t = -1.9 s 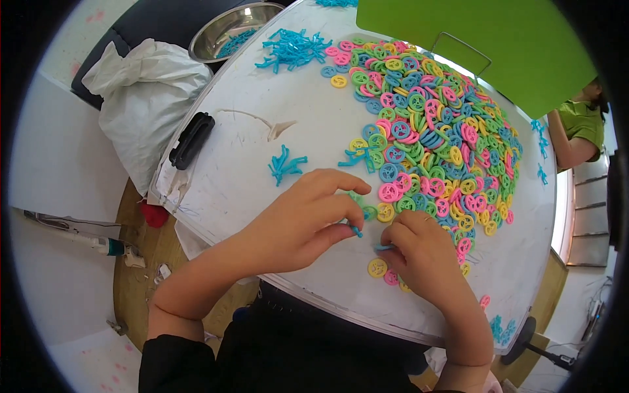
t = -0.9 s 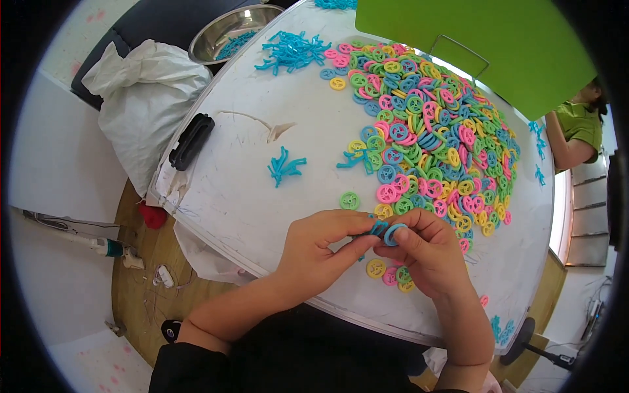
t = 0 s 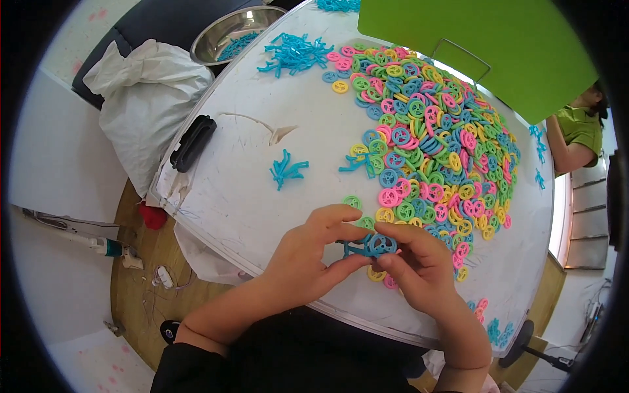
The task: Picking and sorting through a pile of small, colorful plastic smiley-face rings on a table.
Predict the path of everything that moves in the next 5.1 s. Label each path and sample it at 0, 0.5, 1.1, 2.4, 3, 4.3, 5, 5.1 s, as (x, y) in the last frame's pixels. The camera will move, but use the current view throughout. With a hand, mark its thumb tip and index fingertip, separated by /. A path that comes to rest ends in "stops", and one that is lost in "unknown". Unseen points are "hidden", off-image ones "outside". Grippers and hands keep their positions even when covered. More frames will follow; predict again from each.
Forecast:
blue plastic toy bicycle frame: (356, 250) (356, 251) (354, 254) (325, 270) (327, 236) (365, 245) (381, 253) (375, 250)
blue plastic ring: (381, 246) (382, 248) (378, 250) (342, 270) (346, 247) (381, 265) stops
left hand: (361, 263)/(363, 236) (360, 267)/(361, 242) (356, 270)/(358, 246) (310, 272)/(322, 261) (323, 236)/(326, 223) (362, 250)/(365, 238) (372, 257)/(375, 244) (370, 257)/(373, 244)
right hand: (381, 259)/(378, 228) (383, 264)/(376, 229) (379, 266)/(372, 235) (385, 256)/(372, 233) (450, 256)/(453, 243) (396, 245)/(394, 238) (395, 247)/(397, 241) (396, 248)/(394, 237)

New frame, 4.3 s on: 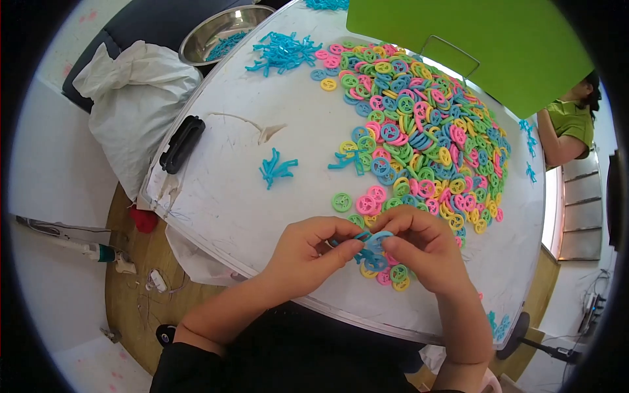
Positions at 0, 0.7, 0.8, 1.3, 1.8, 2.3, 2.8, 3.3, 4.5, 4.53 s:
blue plastic toy bicycle frame: (358, 242) (374, 249) (369, 246) (365, 243) (367, 250) (193, 273) hidden hidden hidden hidden
blue plastic ring: (374, 261) (380, 258) (378, 258) (367, 265) (361, 265) (186, 284) hidden hidden hidden hidden
blue plastic ring: (379, 241) (387, 239) (388, 238) (386, 239) (383, 246) (204, 272) hidden hidden hidden hidden
green plastic ring: (356, 222) (356, 222) (356, 222) (356, 222) (356, 222) (356, 222) (355, 233) hidden (376, 242) (379, 239)
blue plastic toy bicycle frame: (276, 168) (276, 168) (276, 168) (276, 168) (276, 168) (276, 168) (276, 168) (285, 168) (342, 236) (342, 235)
left hand: (355, 247)/(358, 235) (366, 254)/(368, 241) (364, 254)/(366, 241) (362, 251)/(363, 236) (356, 250)/(359, 238) (197, 267)/(197, 262) (237, 274)/(239, 263) (289, 188)/(285, 168) (352, 244)/(358, 226) (351, 243)/(357, 223)
right hand: (389, 241)/(387, 234) (389, 243)/(390, 237) (390, 244)/(387, 233) (383, 250)/(387, 214) (384, 253)/(382, 225) (394, 229)/(388, 212) (367, 250)/(361, 232) (367, 254)/(356, 235) (376, 247)/(372, 235) (378, 245)/(373, 231)

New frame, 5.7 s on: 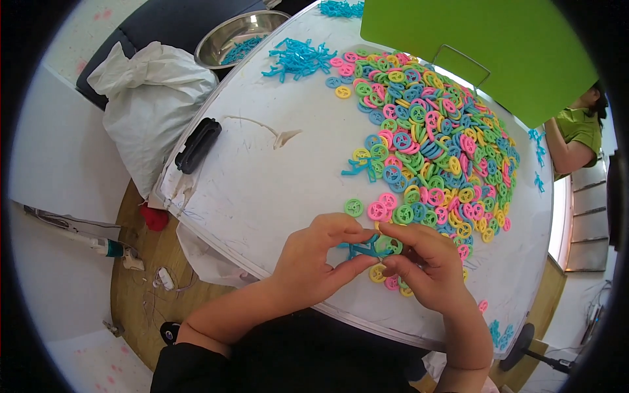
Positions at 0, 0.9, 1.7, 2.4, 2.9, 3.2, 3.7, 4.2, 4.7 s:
green plastic ring: (388, 247) (317, 259) (377, 246) (378, 260) (379, 274) (379, 273) (373, 273) (255, 266) (208, 258)
green plastic ring: (354, 207) (354, 207) (398, 189) (399, 241) (400, 245) (400, 242) (393, 242) (384, 246) hidden
blue plastic toy bicycle frame: (361, 249) (314, 233) (369, 220) (384, 249) (381, 256) (376, 253) (371, 252) (379, 251) (204, 250)
left hand: (368, 259)/(366, 232) (314, 226)/(325, 210) (359, 210)/(364, 200) (376, 250)/(380, 239) (378, 259)/(376, 249) (376, 256)/(375, 247) (373, 254)/(370, 244) (366, 250)/(366, 243) (208, 248)/(207, 245)
right hand: (387, 261)/(382, 226) (378, 224)/(375, 199) (399, 193)/(398, 171) (400, 239)/(404, 235) (400, 239)/(399, 226) (395, 251)/(392, 222) (392, 257)/(391, 224) (391, 257)/(385, 223) (387, 239)/(383, 220)

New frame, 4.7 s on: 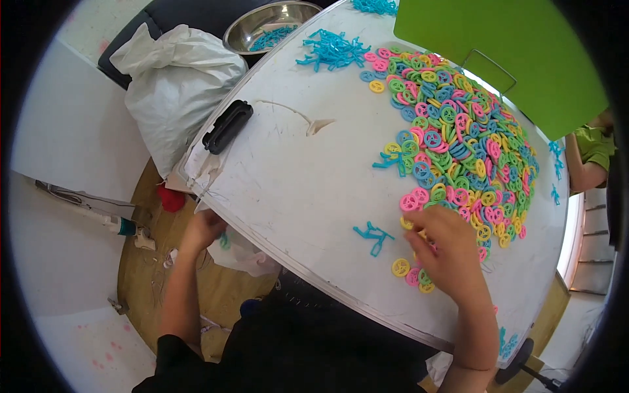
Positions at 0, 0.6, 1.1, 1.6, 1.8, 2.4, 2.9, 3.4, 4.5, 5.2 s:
blue plastic toy bicycle frame: (374, 236) (374, 236) (375, 247) (402, 198) (414, 213) (421, 219) (409, 209) (407, 213) (411, 203) (403, 190)
pink plastic ring: hidden hidden (418, 197) (416, 205) (434, 207) (433, 204) (426, 200) (427, 204) (422, 197) hidden
left hand: (226, 231)/(225, 228) (355, 287)/(383, 282) (365, 249)/(371, 241) (400, 197)/(404, 185) (409, 207)/(414, 198) (408, 217)/(417, 204) (406, 211)/(408, 199) (404, 209)/(407, 199) (404, 218)/(412, 193) (397, 199)/(405, 184)
right hand: (414, 235)/(412, 215) (419, 244)/(413, 230) (429, 212)/(429, 199) (414, 209)/(422, 198) (437, 204)/(436, 202) (435, 197)/(432, 199) (423, 210)/(427, 182) (422, 215)/(424, 184) (425, 214)/(426, 201) (420, 214)/(419, 202)

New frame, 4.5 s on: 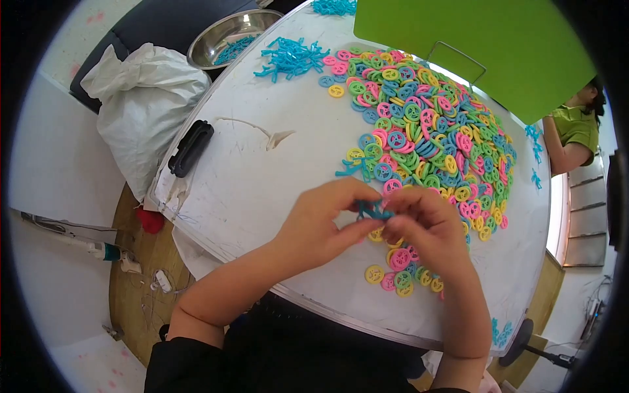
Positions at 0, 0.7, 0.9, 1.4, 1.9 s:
blue plastic toy bicycle frame: (372, 210) (364, 197) (361, 194) (362, 195) (359, 190)
left hand: (370, 224)/(375, 199) (361, 206)/(367, 191) (359, 204)/(363, 187) (360, 205)/(363, 187) (355, 200)/(360, 181)
right hand: (391, 219)/(390, 205) (389, 217)/(387, 206) (379, 226)/(379, 214) (371, 224)/(370, 216) (366, 223)/(363, 209)

